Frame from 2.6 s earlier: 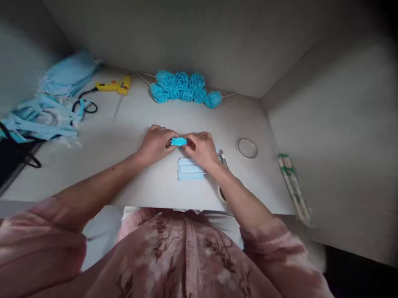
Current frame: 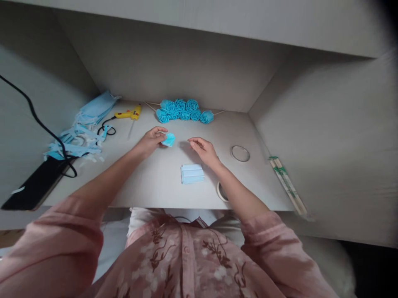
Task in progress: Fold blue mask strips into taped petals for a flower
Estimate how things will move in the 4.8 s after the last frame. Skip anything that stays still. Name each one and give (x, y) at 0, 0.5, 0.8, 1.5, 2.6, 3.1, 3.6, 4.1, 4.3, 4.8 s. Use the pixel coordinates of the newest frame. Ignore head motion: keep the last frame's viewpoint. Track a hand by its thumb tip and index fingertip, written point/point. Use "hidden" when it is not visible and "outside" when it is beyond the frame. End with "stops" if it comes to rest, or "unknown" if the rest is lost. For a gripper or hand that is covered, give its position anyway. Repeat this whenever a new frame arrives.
bunch of folded blue petals: (169, 139) (142, 159) (141, 157) (141, 157) (141, 157) (141, 157) (140, 156) stops
blue and white mask piece: hidden hidden hidden (210, 159) (210, 159) (210, 159) (205, 155) (202, 154) stops
white-handled scissors: (221, 188) (221, 188) (221, 188) (221, 188) (239, 176) (245, 177) stops
left hand: (169, 137)/(166, 132) (143, 156)/(140, 153) (137, 156)/(138, 153) (138, 155)/(139, 158) (136, 156)/(136, 156) (138, 158)/(136, 156) (139, 157)/(137, 155) (138, 156)/(138, 155) (135, 154)/(136, 153) (130, 148)/(133, 144)
right hand: (191, 142)/(188, 141) (192, 140)/(189, 141) (192, 141)/(189, 142) (222, 112)/(216, 113) (241, 186)/(237, 180) (218, 165)/(214, 158) (211, 153)/(211, 154) (208, 152)/(205, 147) (208, 152)/(205, 148) (207, 151)/(205, 141)

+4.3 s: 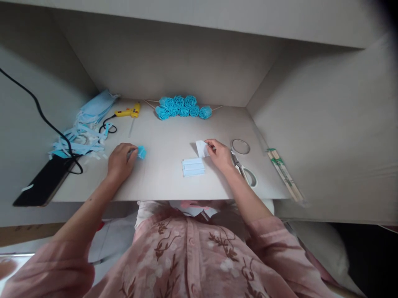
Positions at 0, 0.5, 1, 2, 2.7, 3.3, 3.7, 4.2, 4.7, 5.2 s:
blue and white mask piece: (202, 148) (201, 147) (202, 140) (191, 133) (192, 133) (194, 133) (195, 135) (194, 136) (195, 137) (198, 135)
left hand: (136, 151)/(138, 150) (133, 144)/(135, 140) (209, 142)/(205, 142) (191, 132)/(193, 133) (191, 133)/(194, 133) (195, 136)/(197, 138) (195, 140)/(194, 140) (198, 142)/(194, 131) (197, 141)/(194, 129) (198, 139)/(197, 145)
right hand: (208, 146)/(204, 142) (206, 145)/(204, 136) (210, 138)/(212, 118) (203, 142)/(197, 136) (206, 142)/(199, 138) (204, 140)/(202, 141) (203, 140)/(203, 133) (203, 140)/(202, 132) (199, 142)/(201, 128) (199, 143)/(203, 127)

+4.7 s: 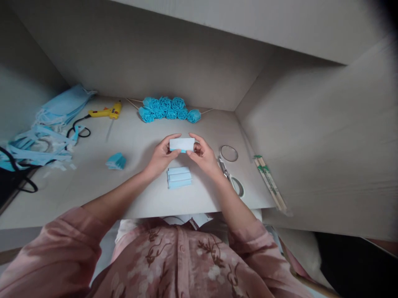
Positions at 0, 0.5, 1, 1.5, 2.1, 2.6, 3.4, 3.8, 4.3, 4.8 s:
left hand: (183, 150)/(181, 136) (184, 148)/(184, 153) (183, 148)/(181, 153) (178, 143)/(177, 147) (180, 147)/(181, 149) (185, 151)/(185, 144) (181, 146)/(181, 147) (184, 148)/(184, 147) (186, 151)/(184, 142) (183, 152)/(181, 138)
right hand: (186, 151)/(188, 135) (185, 151)/(190, 133) (185, 152)/(187, 136) (193, 149)/(193, 132) (183, 154)/(181, 156) (190, 146)/(189, 137) (185, 155)/(179, 151) (186, 149)/(187, 151) (187, 148)/(189, 136) (183, 153)/(183, 146)

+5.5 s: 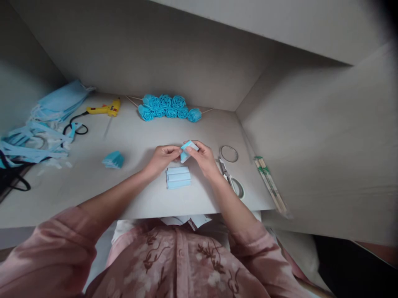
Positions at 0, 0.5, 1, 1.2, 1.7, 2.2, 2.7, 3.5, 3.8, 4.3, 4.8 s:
blue and white mask piece: (188, 150) (185, 155) (184, 154) (184, 155) (180, 155) (182, 154) (183, 154) (186, 150) (185, 150) (180, 145) (181, 144)
right hand: (186, 148)/(185, 146) (185, 150)/(186, 148) (187, 152)/(184, 149) (188, 152)/(183, 149) (183, 151)/(183, 153) (185, 152)/(185, 155) (182, 153)/(185, 156) (188, 145)/(190, 155) (185, 148)/(190, 155) (187, 152)/(181, 144) (184, 150)/(184, 151)

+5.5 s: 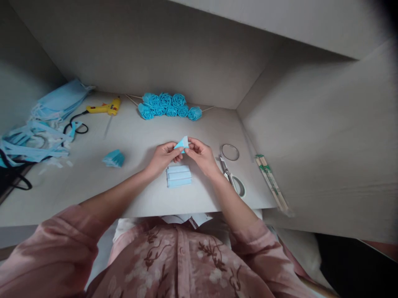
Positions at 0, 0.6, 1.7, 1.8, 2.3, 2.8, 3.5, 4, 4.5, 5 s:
blue and white mask piece: (182, 145) (184, 153) (182, 149) (182, 149) (182, 150) (180, 147) (182, 150) (182, 147) (182, 155) (176, 155)
small piece of white tape: hidden hidden hidden hidden hidden hidden hidden hidden (224, 157) (179, 151)
left hand: (185, 149)/(181, 153) (187, 155)/(182, 158) (184, 149)/(181, 152) (185, 149)/(181, 152) (185, 150)/(182, 151) (182, 148)/(180, 150) (184, 151)/(182, 152) (185, 148)/(182, 150) (185, 156)/(180, 159) (178, 155)/(175, 158)
right hand: (184, 149)/(184, 140) (186, 148)/(184, 149) (192, 142)/(184, 137) (189, 146)/(183, 138) (186, 150)/(184, 140) (193, 141)/(191, 134) (222, 164)/(221, 161) (226, 161)/(221, 161) (228, 159)/(224, 158) (181, 154)/(177, 154)

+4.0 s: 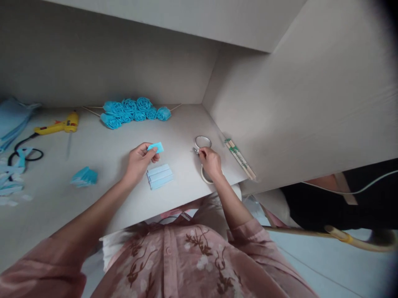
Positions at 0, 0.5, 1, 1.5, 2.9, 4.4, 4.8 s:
blue and white mask piece: (156, 148) (157, 155) (151, 157) (151, 158) (150, 155) (156, 156) (152, 155)
small piece of white tape: hidden (198, 148) (154, 152) (153, 154) (151, 157) (157, 161) (155, 160)
left hand: (158, 148)/(157, 151) (160, 156)/(157, 159) (154, 156)/(152, 160) (154, 157)/(150, 160) (151, 156)/(149, 160) (155, 159)/(150, 164) (154, 158)/(152, 162)
right hand: (201, 152)/(198, 152) (202, 149)/(199, 149) (156, 155)/(152, 156) (158, 154)/(155, 155) (158, 154)/(150, 148) (158, 148)/(154, 141) (171, 139)/(166, 133)

